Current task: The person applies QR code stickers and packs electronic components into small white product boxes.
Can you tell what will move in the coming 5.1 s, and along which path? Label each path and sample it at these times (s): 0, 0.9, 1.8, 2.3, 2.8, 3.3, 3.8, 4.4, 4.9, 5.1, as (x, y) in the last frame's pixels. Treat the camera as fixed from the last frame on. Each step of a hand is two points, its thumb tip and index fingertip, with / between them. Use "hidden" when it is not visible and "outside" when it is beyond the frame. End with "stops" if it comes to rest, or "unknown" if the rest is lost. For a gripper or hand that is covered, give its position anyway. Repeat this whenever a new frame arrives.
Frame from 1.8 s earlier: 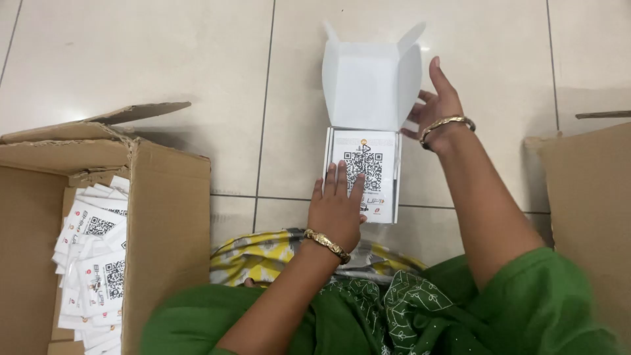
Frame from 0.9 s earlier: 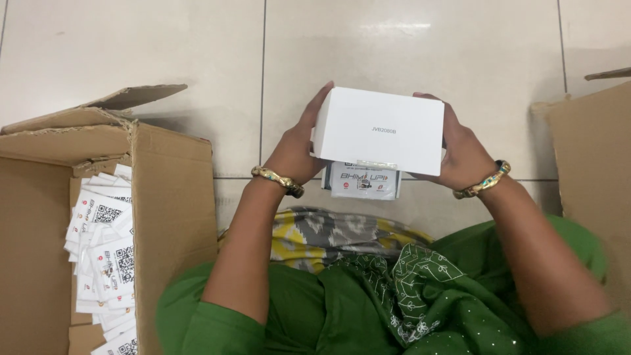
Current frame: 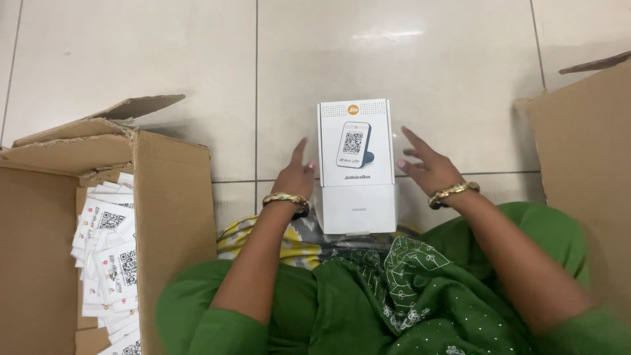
white Jio product box: (356, 163) (351, 157) outside hidden hidden hidden hidden hidden hidden hidden
white Jio product box: hidden hidden hidden hidden outside outside outside (358, 168) (370, 181) (355, 172)
left hand: (315, 172)/(312, 142) (333, 206)/(331, 130) (379, 115)/(382, 73) (279, 250)/(254, 212) outside outside outside (338, 187)/(298, 150) (330, 184)/(300, 147) (333, 184)/(304, 147)
right hand: (397, 164)/(407, 127) (369, 204)/(360, 140) (404, 98)/(401, 59) (380, 180)/(374, 150) (350, 233)/(345, 202) outside outside/(204, 289) (378, 187)/(391, 195) (415, 186)/(419, 175) (389, 63)/(386, 47)

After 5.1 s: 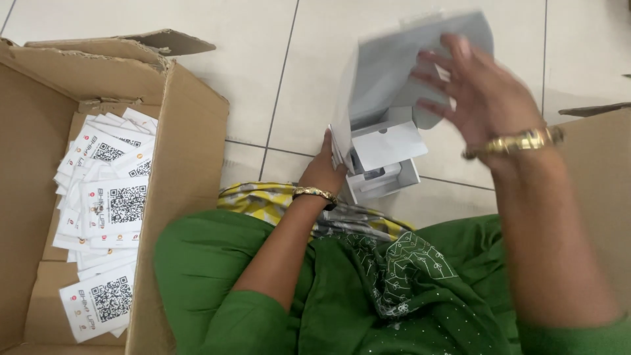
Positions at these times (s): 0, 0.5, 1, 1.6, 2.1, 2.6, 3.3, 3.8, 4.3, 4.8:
white Jio product box: (380, 153) (367, 148) (374, 141) (371, 124) (371, 124) (371, 124) (371, 124) (377, 118) (373, 114) (373, 114)
plastic-wrapped QR speaker device: hidden hidden hidden outside outside (461, 175) (393, 156) (390, 142) (382, 142) (369, 135)
left hand: (344, 167)/(324, 127) (359, 194)/(324, 135) (356, 198)/(357, 156) (451, 221)/(459, 187) (499, 223)/(497, 187) (467, 241)/(391, 124) (366, 174)/(354, 140) (366, 197)/(347, 124) (381, 190)/(372, 125) (165, 150)/(145, 131)
right hand: (459, 47)/(445, 40) (375, 173)/(376, 140) (382, 159)/(371, 135) outside outside (425, 195)/(438, 146) (382, 149)/(410, 113) (401, 196)/(419, 114) (378, 162)/(400, 110) (282, 141)/(285, 107)

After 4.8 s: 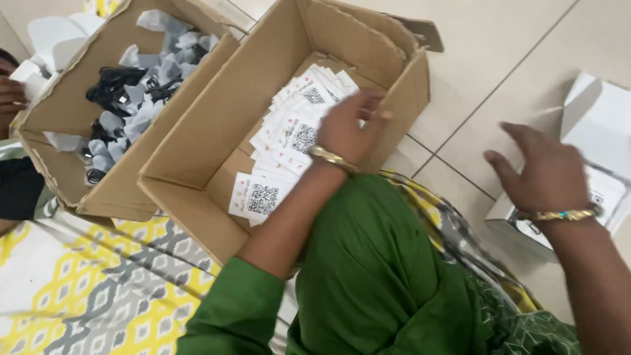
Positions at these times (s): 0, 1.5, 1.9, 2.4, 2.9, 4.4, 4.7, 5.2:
white Jio product box: (587, 173) (587, 173) (587, 173) (626, 212) outside (600, 204) (612, 181) (625, 221)
left hand: (388, 116)/(382, 95) (546, 259)/(578, 212) (562, 269)/(569, 218) (555, 217)/(537, 160) (561, 201)/(622, 151) (514, 247)/(505, 178) (535, 200)/(566, 181) (530, 235)/(556, 219)
right hand: (485, 157)/(505, 128) (589, 202)/(629, 208) outside outside outside (562, 269)/outside (577, 221)/(585, 185) (559, 250)/(574, 227)

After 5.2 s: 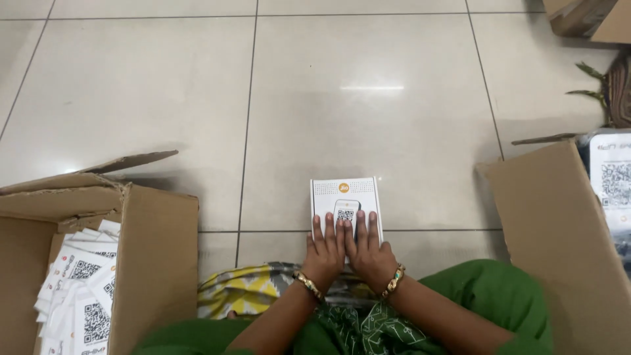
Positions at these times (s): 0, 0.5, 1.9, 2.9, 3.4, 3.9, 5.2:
white Jio product box: (345, 217) (350, 225) outside hidden hidden hidden hidden
white Jio product box: hidden hidden hidden outside outside (346, 222) (338, 209)
left hand: (337, 240)/(339, 219) (320, 244)/(335, 220) (309, 223)/(304, 193) outside outside (321, 242)/(288, 204) (340, 256)/(290, 200)
right hand: (357, 238)/(349, 218) (365, 245)/(352, 218) (353, 222)/(346, 201) outside outside (362, 242)/(380, 246) (345, 194)/(338, 173)

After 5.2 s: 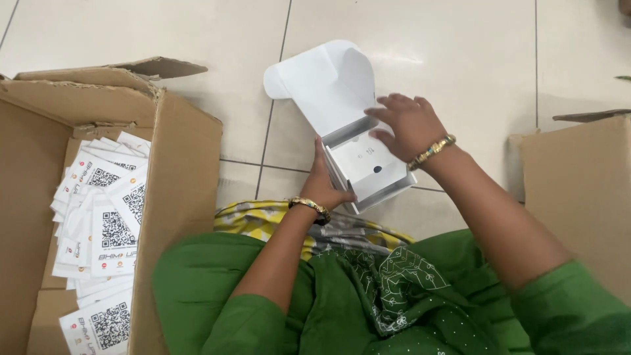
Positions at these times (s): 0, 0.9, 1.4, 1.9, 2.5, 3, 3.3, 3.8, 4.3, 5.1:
white Jio product box: (360, 153) (360, 144) (359, 133) (359, 133) (359, 133) (359, 133) (359, 133) (359, 133) (359, 133) (366, 108)
plastic-wrapped QR speaker device: hidden outside outside outside outside outside (572, 221) (417, 247) (392, 192) (371, 136)
left hand: (354, 199)/(312, 137) (347, 200)/(349, 163) (535, 262)/(552, 242) (487, 220)/(487, 191) (497, 219)/(505, 191) (522, 224)/(527, 197) (588, 174)/(557, 157) (375, 168)/(383, 178) (353, 148)/(346, 158) (361, 188)/(328, 119)
right hand: (374, 134)/(369, 112) (406, 181)/(396, 166) outside outside outside outside (555, 231)/(542, 203) (429, 178)/(436, 124) (401, 168)/(394, 184) (400, 179)/(403, 110)

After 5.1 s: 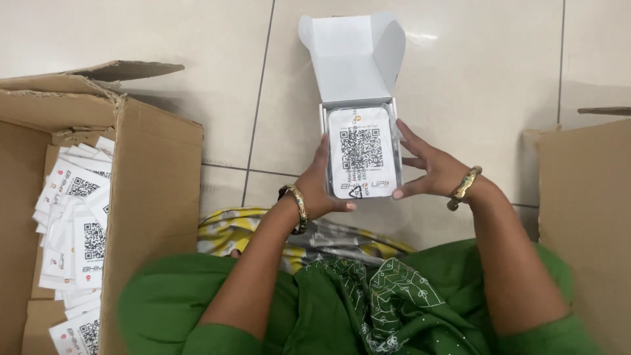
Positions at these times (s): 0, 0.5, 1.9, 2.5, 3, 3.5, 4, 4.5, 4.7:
white Jio product box: (358, 118) (357, 125) (327, 58) (327, 58) (374, 128) (385, 154) (382, 166) (376, 169) (366, 177)
white QR code sticker card: hidden hidden (238, 207) (353, 153) (381, 165) (381, 165) hidden hidden hidden
left hand: (354, 203)/(318, 129) (347, 207)/(333, 133) (312, 186)/(271, 124) (367, 206)/(361, 160) (334, 172)/(307, 169) (335, 179)/(337, 106) (308, 160)/(338, 129) (351, 195)/(323, 146) (345, 199)/(311, 157)
right hand: (395, 196)/(400, 118) (376, 197)/(388, 128) (375, 162)/(386, 126) (422, 112)/(422, 107) (433, 110)/(429, 95) (407, 150)/(417, 108) (429, 185)/(412, 130) (405, 170)/(400, 150) (388, 176)/(420, 139)

